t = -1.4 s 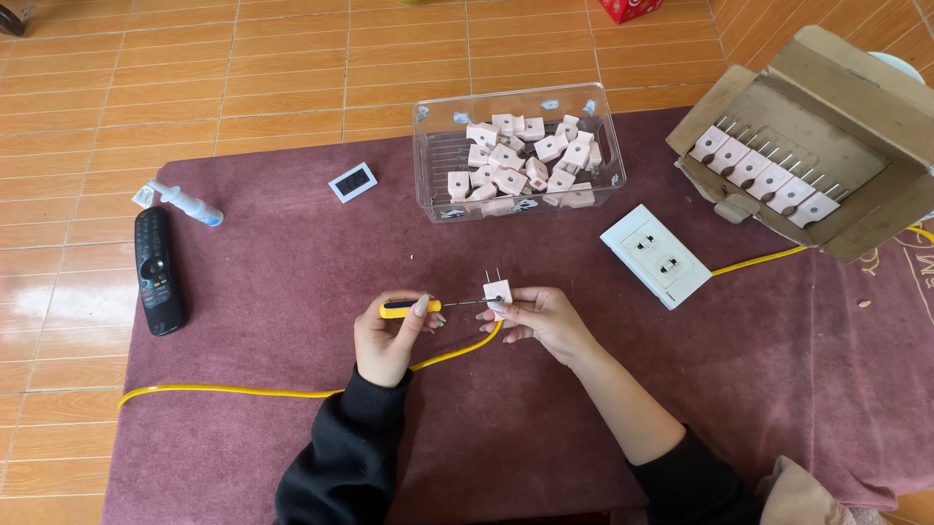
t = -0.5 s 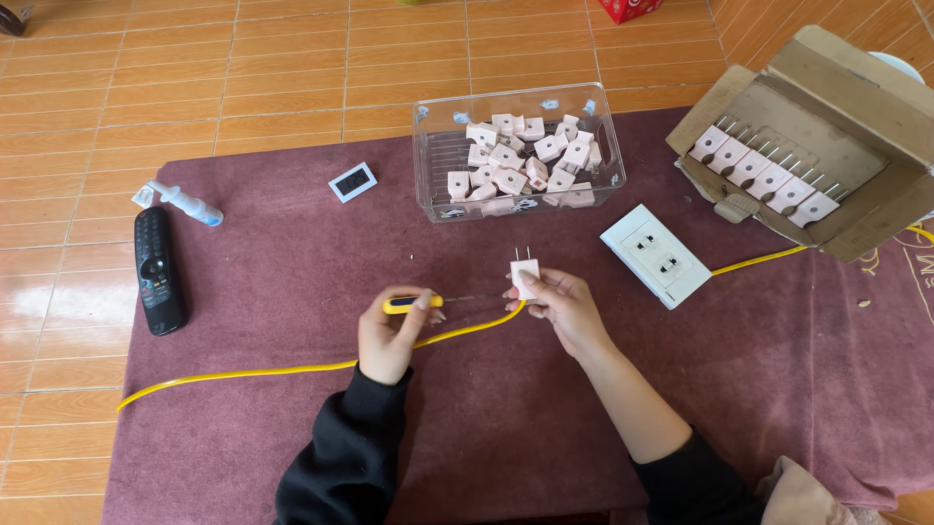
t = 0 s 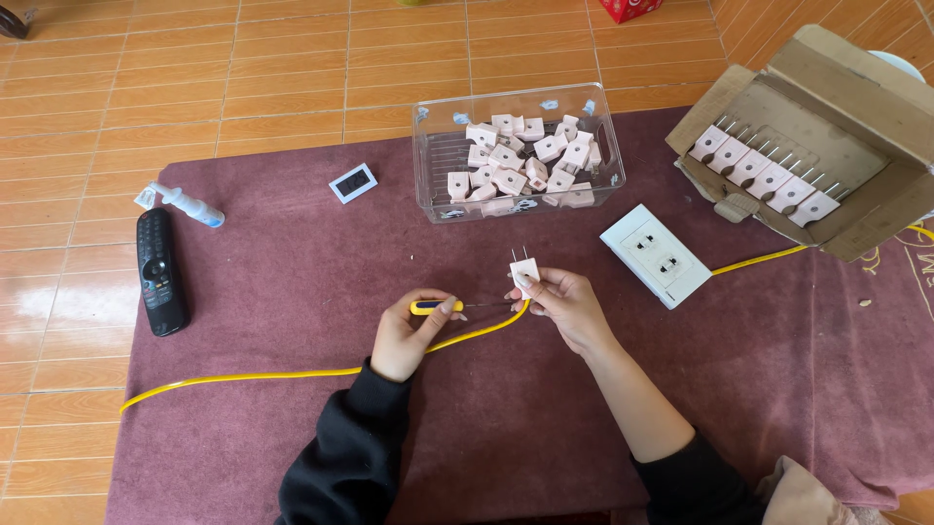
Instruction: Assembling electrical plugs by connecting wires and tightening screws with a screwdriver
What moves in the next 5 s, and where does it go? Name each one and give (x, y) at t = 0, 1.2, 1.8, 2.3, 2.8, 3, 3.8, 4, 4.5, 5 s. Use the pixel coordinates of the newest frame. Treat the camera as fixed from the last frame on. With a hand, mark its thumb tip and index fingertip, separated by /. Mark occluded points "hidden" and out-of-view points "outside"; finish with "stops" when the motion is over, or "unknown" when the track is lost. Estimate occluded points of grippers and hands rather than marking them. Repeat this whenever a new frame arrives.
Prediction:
yellow and blue screwdriver: (445, 308) (419, 291) (456, 326) (444, 317) (450, 306) (444, 309) stops
left hand: (453, 303)/(456, 300) (424, 296)/(422, 280) (458, 328)/(464, 315) (431, 308)/(433, 281) (449, 310)/(458, 292) (452, 313)/(440, 273) (444, 312)/(469, 306) (431, 299)/(435, 278) (428, 299)/(446, 291) (425, 294)/(435, 282)
right hand: (523, 281)/(520, 274) (519, 277)/(522, 270) (509, 286)/(514, 275) (508, 292)/(517, 278) stops

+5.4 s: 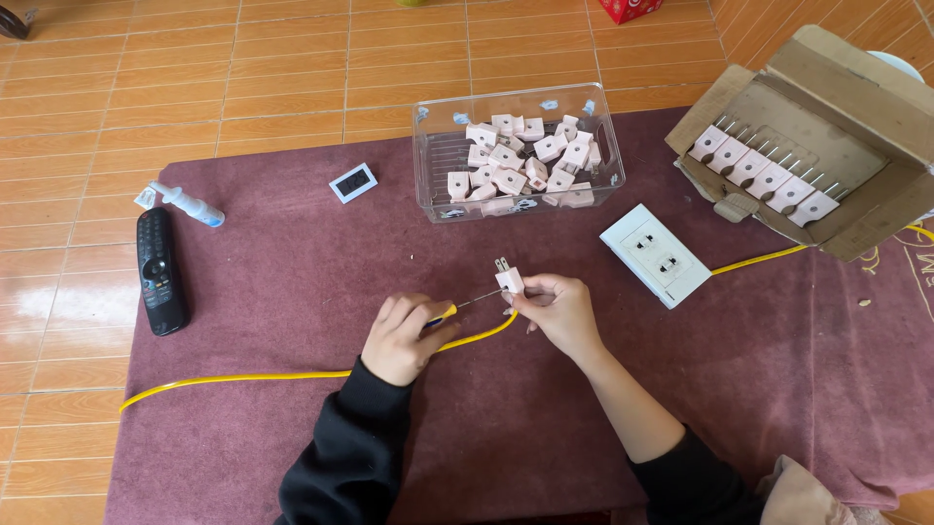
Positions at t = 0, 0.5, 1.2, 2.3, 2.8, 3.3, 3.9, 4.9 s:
yellow and blue screwdriver: (445, 312) (409, 295) stops
pale pink plug with yellow cable: (509, 283) (513, 288) (484, 336) (468, 315) (476, 314) stops
white double socket box with yellow cord: (655, 257) (655, 257) (655, 257) (526, 295) (492, 319) stops
left hand: (454, 322)/(455, 327) (485, 352)/(490, 348) (489, 348)/(485, 316) (472, 325)/(464, 301) (485, 326)/(476, 305) (489, 353)/(472, 286) stops
right hand: (511, 301)/(515, 282) (518, 282)/(517, 267) (494, 304)/(492, 333) (519, 329)/(521, 271) (493, 357)/(486, 288) (501, 359)/(492, 286) stops

